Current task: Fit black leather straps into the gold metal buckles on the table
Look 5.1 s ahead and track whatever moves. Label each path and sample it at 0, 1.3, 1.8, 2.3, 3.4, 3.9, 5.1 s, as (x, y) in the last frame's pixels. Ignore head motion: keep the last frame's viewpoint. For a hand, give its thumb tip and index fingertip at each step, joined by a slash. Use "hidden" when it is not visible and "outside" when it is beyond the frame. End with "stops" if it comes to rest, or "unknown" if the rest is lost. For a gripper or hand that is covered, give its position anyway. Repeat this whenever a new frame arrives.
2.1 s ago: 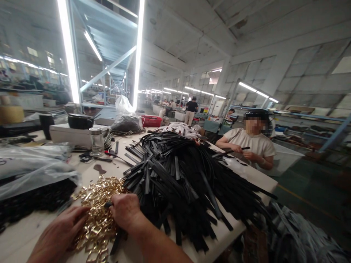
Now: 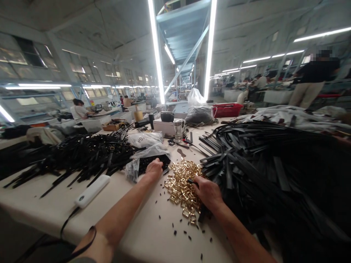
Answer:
left hand: (162, 170)/(164, 169) (184, 181)/(182, 178) (185, 181)/(184, 179) (185, 185)/(183, 178) (188, 188)/(185, 182) (185, 180)/(183, 182) (171, 163)/(163, 146)
right hand: (194, 184)/(195, 186) (187, 185)/(188, 187) (190, 185)/(192, 186) (189, 187)/(192, 187) (184, 189)/(188, 181) (189, 185)/(188, 182) (197, 179)/(198, 182)

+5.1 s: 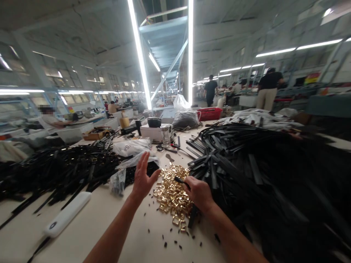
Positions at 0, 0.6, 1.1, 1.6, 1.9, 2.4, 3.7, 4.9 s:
black leather strap: (184, 183) (182, 184) (183, 183) (184, 184) (183, 183) (182, 184) (176, 181) (181, 185)
right hand: (184, 183)/(185, 186) (184, 188)/(186, 187) (185, 186)/(186, 187) (183, 184)/(185, 185) (183, 184)/(183, 185) (183, 184)/(184, 186) (177, 184)/(179, 189) (178, 185)/(177, 185)

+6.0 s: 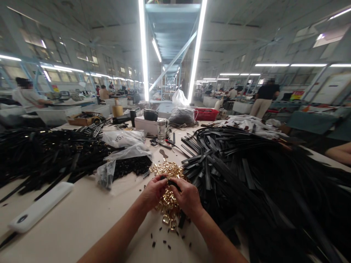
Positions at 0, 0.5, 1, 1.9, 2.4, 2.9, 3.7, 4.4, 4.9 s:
black leather strap: (175, 185) (167, 179) (174, 185) (171, 185) (166, 181) (170, 179) (172, 186) (171, 187) (166, 175)
left hand: (168, 181)/(166, 176) (168, 181)/(167, 177) (165, 177)/(163, 177) (170, 183)/(171, 178) (169, 181)/(170, 176) (170, 182)/(172, 183) (172, 190)/(171, 188) (169, 185)/(168, 189) (164, 178)/(163, 180)
right hand: (171, 186)/(168, 180) (172, 185)/(168, 176) (174, 186)/(170, 179) (175, 188)/(170, 189) (171, 187)/(170, 189) (172, 185)/(174, 190) (175, 188)/(179, 194) (178, 186)/(171, 179) unknown

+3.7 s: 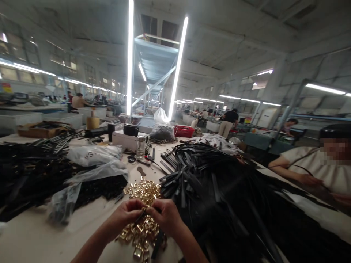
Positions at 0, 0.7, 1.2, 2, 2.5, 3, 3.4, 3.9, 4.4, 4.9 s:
black leather strap: (148, 209) (146, 210) (143, 196) (143, 196) (152, 189) (156, 187) (152, 191) (149, 192) (147, 193) (147, 194)
left hand: (147, 212)/(147, 211) (145, 208)/(143, 213) (140, 200)/(139, 202) (142, 200)/(143, 201) (149, 204)/(151, 204) (139, 198)/(139, 196) (123, 203)/(124, 205) (114, 210)/(115, 211) (121, 221)/(122, 216) (127, 218)/(129, 216)
right hand: (151, 211)/(155, 217) (153, 208)/(147, 200) unknown

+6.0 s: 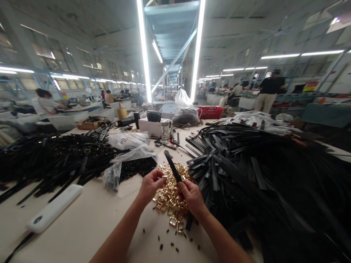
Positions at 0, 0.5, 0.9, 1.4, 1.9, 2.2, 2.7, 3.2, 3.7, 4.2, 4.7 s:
black leather strap: (177, 174) (178, 175) (186, 170) (188, 166) (185, 169) (181, 171) (174, 175) (173, 177) stops
left hand: (167, 178)/(164, 179) (169, 180)/(167, 178) (159, 178)/(159, 179) (142, 173)/(145, 173) (142, 176)/(143, 175) (163, 176)/(159, 177) (169, 181)/(168, 182) (171, 183)/(168, 185) (174, 186)/(174, 183) (176, 189)/(175, 187) (167, 177)/(168, 177)
right hand: (179, 182)/(178, 190) (181, 180)/(178, 188) (187, 176)/(185, 181) (188, 176)/(186, 182) (187, 177)/(186, 184) (182, 181)/(182, 187) (178, 184)/(176, 189) (177, 186)/(175, 190) (178, 189)/(177, 193) (174, 192)/(170, 191) (176, 187)/(176, 192)

